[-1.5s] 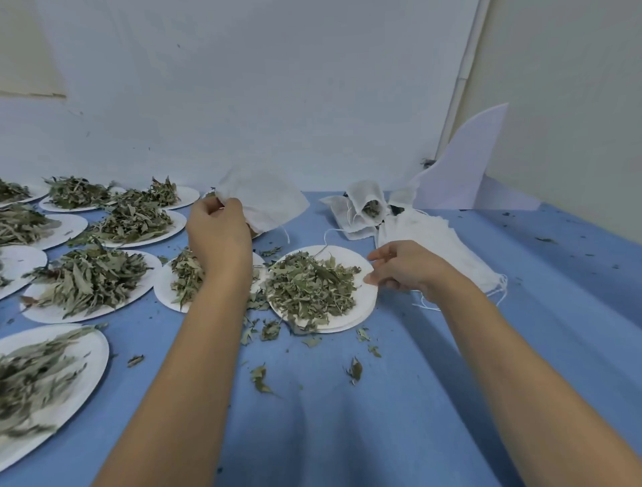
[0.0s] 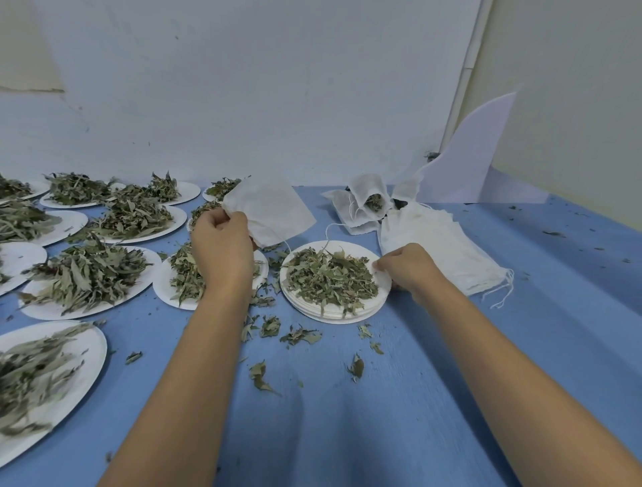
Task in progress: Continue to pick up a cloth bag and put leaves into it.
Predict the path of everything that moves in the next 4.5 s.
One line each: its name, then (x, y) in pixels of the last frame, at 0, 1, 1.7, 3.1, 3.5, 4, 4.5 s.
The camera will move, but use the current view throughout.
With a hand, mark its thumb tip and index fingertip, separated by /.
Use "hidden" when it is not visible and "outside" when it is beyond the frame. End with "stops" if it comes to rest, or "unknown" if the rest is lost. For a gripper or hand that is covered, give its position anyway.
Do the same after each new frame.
white cloth drawstring bag: (269, 211) (322, 198) (304, 192) (294, 224) (290, 233) (295, 235) (289, 216)
left hand: (236, 216)/(236, 211) (314, 199)/(311, 195) (270, 198)/(277, 178) (281, 197)/(286, 160) (279, 200)/(294, 158) (291, 196)/(294, 194) (270, 202)/(273, 195)
right hand: (375, 267)/(383, 270) (315, 221)/(313, 201) (318, 196)/(315, 184) (293, 214)/(295, 198) (303, 189)/(299, 202) (307, 203)/(304, 201) (308, 214)/(302, 201)

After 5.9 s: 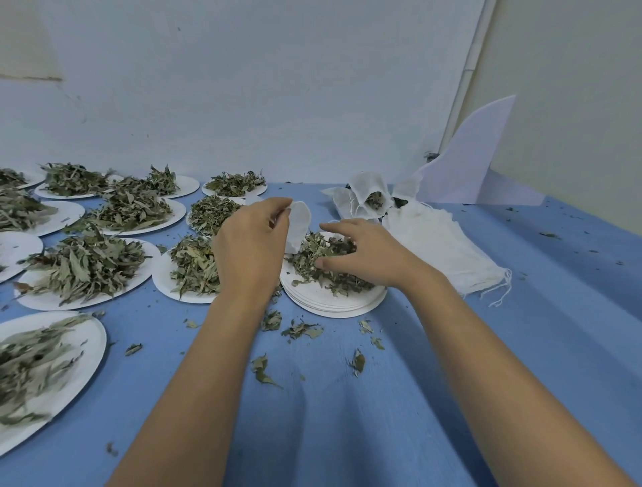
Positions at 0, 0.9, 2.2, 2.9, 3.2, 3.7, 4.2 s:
white cloth drawstring bag: (296, 224) (276, 215) (293, 223) (305, 227) (307, 228) (296, 226) (296, 226)
bunch of dried green leaves: (323, 261) (305, 255) (321, 259) (342, 248) (346, 252) (324, 266) (326, 281)
left hand: (284, 201)/(287, 193) (257, 193)/(262, 186) (276, 204)/(282, 196) (294, 215)/(298, 214) (293, 213)/(291, 211) (282, 206)/(281, 205) (281, 209)/(280, 207)
right hand: (314, 258)/(320, 220) (286, 257)/(300, 250) (328, 252)/(317, 256) (343, 213)/(349, 212) (344, 216)/(344, 207) (327, 243)/(304, 230) (310, 250)/(319, 257)

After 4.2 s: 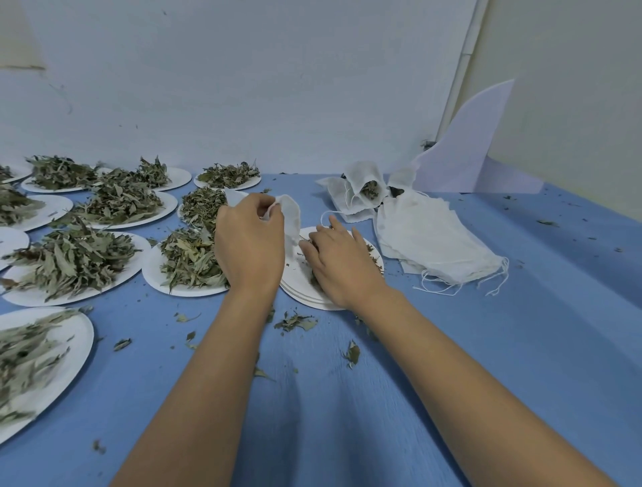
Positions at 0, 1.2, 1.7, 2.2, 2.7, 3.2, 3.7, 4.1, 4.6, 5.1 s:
white cloth drawstring bag: (288, 216) (297, 224) (285, 231) (290, 226) (295, 228) (269, 201) (267, 211) (273, 213) (270, 211) (263, 201)
bunch of dried green leaves: (317, 271) (331, 227) (356, 241) (354, 245) (347, 244) (334, 240) (335, 243) (343, 231) (339, 226) (330, 225)
left hand: (272, 199)/(271, 197) (280, 207)/(280, 208) (263, 213)/(263, 214) (271, 209)/(271, 208) (275, 205)/(273, 206) (306, 205)/(306, 208) (320, 213)/(324, 218) (366, 245)/(335, 214) (350, 226)/(339, 214) (336, 226)/(320, 212)
right hand: (304, 241)/(314, 249) (333, 207)/(325, 196) (348, 226)/(333, 229) (351, 229)/(345, 227) (346, 224)/(345, 221) (329, 225)/(328, 230) (334, 230)/(329, 236) (344, 221)/(330, 217) (340, 208)/(327, 218) (336, 200)/(318, 214)

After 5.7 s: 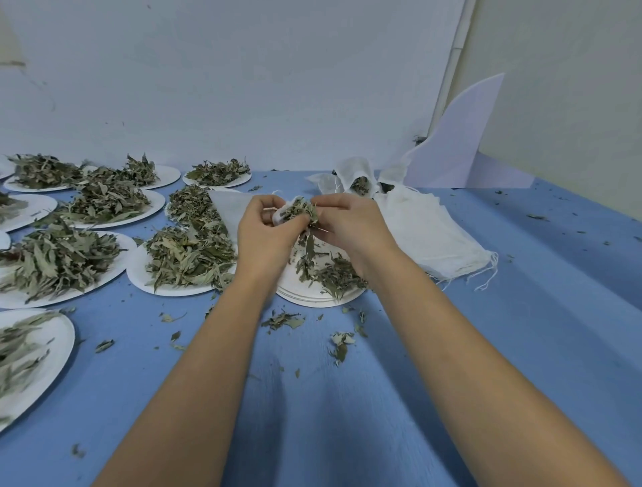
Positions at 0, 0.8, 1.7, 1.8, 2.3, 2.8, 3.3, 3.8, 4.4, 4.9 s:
white cloth drawstring bag: (239, 206) (268, 189) (285, 188) (291, 187) (315, 189) (279, 195) (308, 199) (283, 203) (305, 194) (310, 202)
bunch of dried green leaves: (301, 213) (297, 211) (272, 214) (277, 211) (312, 205) (308, 206) (305, 207) (306, 204) (307, 199) (300, 206)
left hand: (307, 216)/(289, 202) (300, 211)/(277, 199) (273, 220)/(265, 206) (285, 212)/(272, 202) (314, 209)/(311, 192) (270, 226)/(258, 209) (308, 221)/(302, 198) (260, 230)/(255, 212) (299, 194)/(296, 192) (311, 206)/(312, 205)
right hand: (314, 214)/(308, 205) (314, 207)/(309, 206) (289, 216)/(288, 222) (299, 211)/(297, 214) (325, 211)/(318, 211) (285, 222)/(281, 222) (324, 209)/(318, 210) (285, 230)/(283, 235) (300, 206)/(315, 197) (328, 203)/(331, 198)

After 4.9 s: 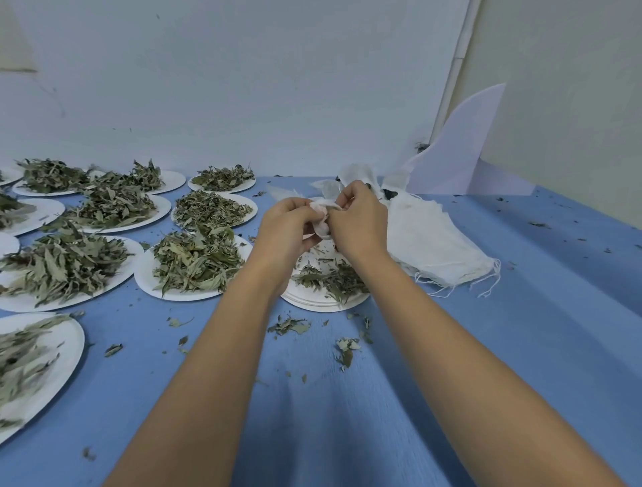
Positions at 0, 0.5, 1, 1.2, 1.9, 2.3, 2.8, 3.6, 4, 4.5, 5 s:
white cloth drawstring bag: (316, 209) (294, 206) (300, 210) (301, 208) (288, 204) (286, 205) (286, 206) (275, 195) (294, 213) (303, 218) (278, 222)
bunch of dried green leaves: (307, 213) (299, 220) (300, 211) (301, 210) (288, 205) (286, 206) (286, 207) (281, 199) (298, 218) hidden hidden
left hand: (317, 213)/(319, 212) (282, 218)/(282, 209) (282, 202)/(271, 198) (283, 203)/(272, 199) (267, 201)/(256, 200) (265, 203)/(255, 201) (263, 203)/(253, 201) (260, 194)/(249, 197) (284, 203)/(276, 213) (301, 210)/(302, 210) (329, 245)/(331, 232)
right hand: (333, 210)/(337, 205) (310, 211)/(315, 206) (293, 264)/(337, 231) (289, 251)/(304, 224) (277, 259)/(289, 238) (293, 247)/(303, 234) (288, 243)/(330, 231) (313, 232)/(314, 238) (312, 205)/(317, 215) (317, 219)/(321, 223) (339, 226)/(333, 233)

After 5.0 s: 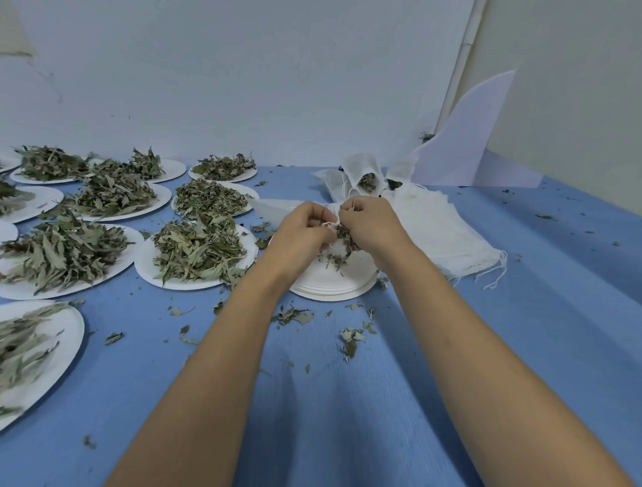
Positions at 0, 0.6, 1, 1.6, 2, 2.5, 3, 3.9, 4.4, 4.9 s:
white cloth drawstring bag: (281, 211) (276, 207) (260, 206) (302, 212) (300, 209) (313, 207) (304, 210) (299, 203) (305, 206) (302, 201)
bunch of dried green leaves: hidden hidden (326, 213) (316, 216) (305, 213) (314, 210) (306, 212) (300, 206) (303, 208) (299, 202)
left hand: (332, 235)/(335, 221) (343, 230)/(336, 217) (326, 223)/(319, 219) (315, 215)/(299, 199) (300, 217)/(300, 200) (310, 219)/(305, 203) (298, 221)/(298, 207) (297, 204)/(284, 200) (289, 201)/(291, 198) (285, 199)/(287, 195)
right hand: (343, 216)/(337, 222) (341, 216)/(342, 219) (331, 205)/(323, 212) (316, 203)/(319, 206) (326, 215)/(310, 206) (321, 220)/(319, 200) (324, 212)/(315, 203) (321, 236)/(331, 232) (297, 266)/(307, 257) (321, 256)/(310, 259)

